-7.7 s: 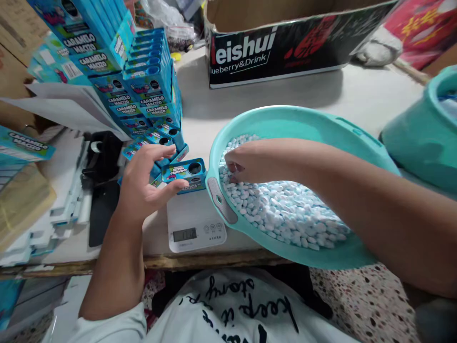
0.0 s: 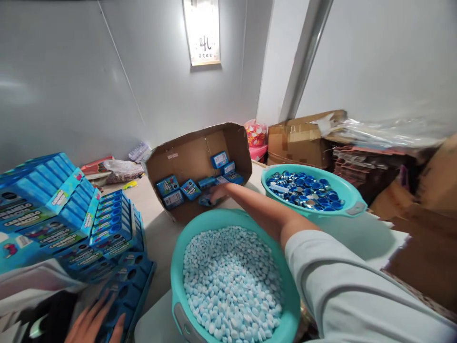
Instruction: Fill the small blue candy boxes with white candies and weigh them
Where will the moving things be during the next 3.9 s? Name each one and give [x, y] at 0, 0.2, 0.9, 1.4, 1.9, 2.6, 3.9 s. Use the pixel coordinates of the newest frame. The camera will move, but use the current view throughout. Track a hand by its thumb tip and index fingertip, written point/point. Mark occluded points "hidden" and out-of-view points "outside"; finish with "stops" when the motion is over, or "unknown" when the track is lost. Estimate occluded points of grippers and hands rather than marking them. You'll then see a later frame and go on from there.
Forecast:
small blue candy box: [206, 199] [208, 197] [222, 255] [196, 246] [197, 246] [197, 247] [203, 259]
handful of white candies: hidden hidden hidden hidden hidden [221, 253] [214, 239]
right hand: [208, 196]/[211, 193] [211, 198]/[213, 195] [233, 260]/[211, 227] [205, 257]/[203, 252] [205, 252]/[205, 266] [219, 235]/[213, 240] [211, 224]/[209, 215]

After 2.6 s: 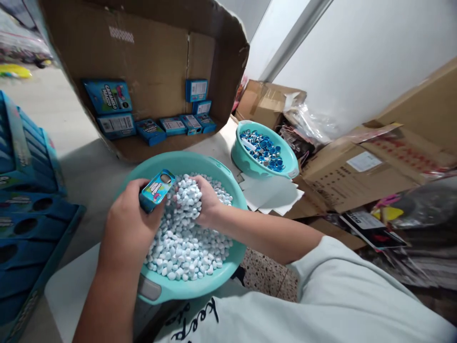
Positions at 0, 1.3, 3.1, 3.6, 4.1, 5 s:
small blue candy box: [157, 191] [165, 204] [151, 186] [175, 203] stops
handful of white candies: [187, 197] [188, 184] hidden hidden hidden hidden
handful of white candies: hidden hidden hidden [202, 172] [201, 177] [195, 187]
left hand: [161, 195]/[150, 183] [166, 207]/[161, 196] [158, 195]/[145, 187] [162, 219]/[173, 197] [168, 215]/[171, 195] [173, 210]/[169, 195]
right hand: [186, 178]/[179, 183] [188, 165]/[186, 152] unknown

